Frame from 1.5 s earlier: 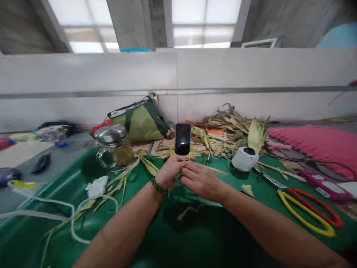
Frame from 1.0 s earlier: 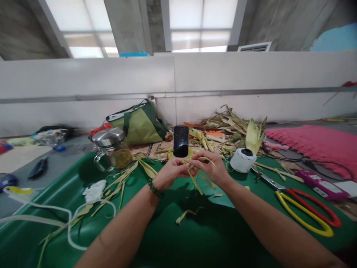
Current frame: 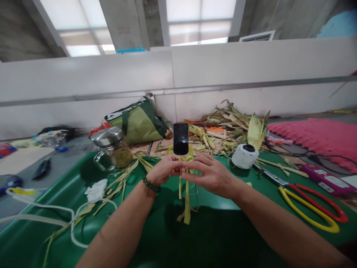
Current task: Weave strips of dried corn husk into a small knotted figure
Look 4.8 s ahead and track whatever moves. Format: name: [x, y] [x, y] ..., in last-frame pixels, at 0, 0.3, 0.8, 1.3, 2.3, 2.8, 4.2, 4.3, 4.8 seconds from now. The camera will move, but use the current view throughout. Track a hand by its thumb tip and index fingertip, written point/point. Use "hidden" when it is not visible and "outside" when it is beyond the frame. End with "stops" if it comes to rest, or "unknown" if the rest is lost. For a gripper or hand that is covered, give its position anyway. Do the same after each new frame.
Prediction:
corn husk strip figure: [184, 174] [183, 165] [187, 162] [190, 163] [189, 166] stops
left hand: [194, 166]/[185, 168] [193, 166]/[188, 170] [196, 167]/[195, 173] [197, 165]/[189, 179] [195, 168]/[185, 178] [191, 172]/[186, 177] [188, 172]/[184, 144] stops
right hand: [189, 173]/[182, 175] [188, 169]/[188, 172] [190, 167]/[194, 170] [191, 156]/[191, 164] [199, 160]/[201, 169] [191, 169]/[201, 177] [190, 168]/[190, 167] stops

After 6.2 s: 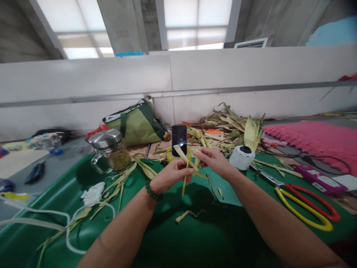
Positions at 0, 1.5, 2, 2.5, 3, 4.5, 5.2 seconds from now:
corn husk strip figure: [189, 163] [187, 154] [189, 164] [187, 159] [191, 162] [190, 172] [189, 164]
left hand: [198, 171]/[195, 172] [166, 140]/[175, 153] [189, 149]/[191, 161] [191, 158]/[186, 151] [197, 160]/[196, 162] [193, 169]/[193, 169] [196, 162]/[189, 164]
right hand: [193, 153]/[197, 159] [196, 152]/[193, 150] [190, 161]/[192, 161] [195, 152]/[195, 164] [193, 153]/[195, 158] [196, 156]/[195, 159] [200, 160]/[199, 157]

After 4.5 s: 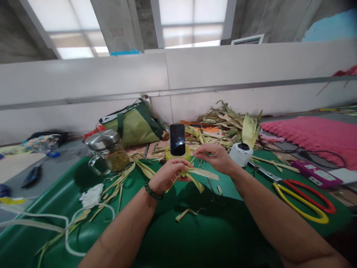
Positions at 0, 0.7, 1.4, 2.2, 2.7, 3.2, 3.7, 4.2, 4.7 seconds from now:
corn husk strip figure: [189, 170] [188, 163] [186, 158] [184, 159] [189, 160] [193, 165] [192, 163] [191, 161] [189, 159]
left hand: [191, 168]/[191, 167] [194, 160]/[187, 163] [193, 160]/[188, 164] [192, 162]/[190, 159] [196, 167]/[190, 169] [195, 173]/[190, 178] [195, 173]/[190, 176] [197, 166]/[193, 161] [194, 167]/[192, 167]
right hand: [194, 155]/[193, 158] [198, 158]/[197, 156] [189, 157]/[190, 154] [192, 160]/[192, 162] [188, 163]/[190, 157] [190, 168]/[193, 162] [192, 157]/[195, 157] stops

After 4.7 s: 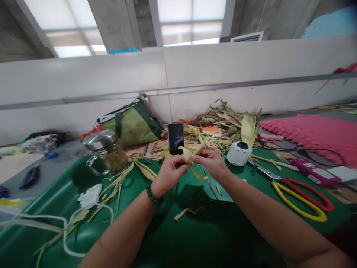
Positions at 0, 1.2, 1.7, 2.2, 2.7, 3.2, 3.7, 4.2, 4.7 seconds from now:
left hand: [193, 166]/[191, 166] [190, 162]/[186, 164] [187, 159]/[182, 168] [190, 157]/[186, 164] [189, 159]/[185, 166] [192, 159]/[188, 168] [195, 164]/[188, 171] [191, 158]/[188, 168] [196, 164]/[189, 171]
right hand: [189, 156]/[192, 162] [185, 167]/[188, 167] [188, 170]/[190, 174] [190, 169]/[191, 174] [184, 163]/[187, 167] [189, 154]/[194, 161] [189, 154]/[194, 161] [185, 164]/[190, 167] [188, 157]/[193, 163]

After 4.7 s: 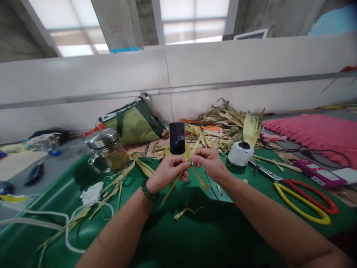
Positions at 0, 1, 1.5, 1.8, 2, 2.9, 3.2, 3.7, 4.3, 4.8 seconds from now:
left hand: [197, 164]/[190, 171] [188, 163]/[187, 157] [189, 158]/[185, 164] [186, 154]/[180, 163] [185, 152]/[180, 160] [192, 159]/[183, 159] [196, 169]/[185, 170] [191, 172]/[185, 174] [192, 169]/[183, 170] [193, 167]/[190, 166]
right hand: [189, 156]/[194, 163] [186, 167]/[188, 164] [184, 170]/[189, 171] [185, 167]/[188, 169] [185, 168]/[185, 166] [187, 159]/[189, 163] [187, 169]/[191, 163] [188, 168]/[189, 166] [188, 158]/[191, 161] [187, 160]/[188, 161]

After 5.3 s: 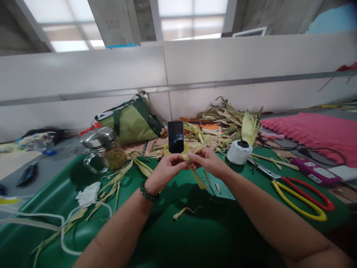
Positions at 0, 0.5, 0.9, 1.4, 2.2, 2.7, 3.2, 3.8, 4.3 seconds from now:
left hand: [192, 163]/[191, 163] [188, 164]/[184, 166] [186, 158]/[185, 165] [188, 161]/[185, 165] [191, 174]/[193, 177] [192, 171]/[191, 168] [189, 162]/[186, 162] [186, 157]/[185, 153] [186, 155]/[181, 155]
right hand: [184, 159]/[187, 163] [187, 169]/[190, 173] [185, 166]/[189, 170] [186, 157]/[191, 163] [183, 161]/[187, 164] [195, 145]/[197, 148] [203, 139]/[204, 143] [210, 132]/[207, 146] [205, 137]/[198, 146]

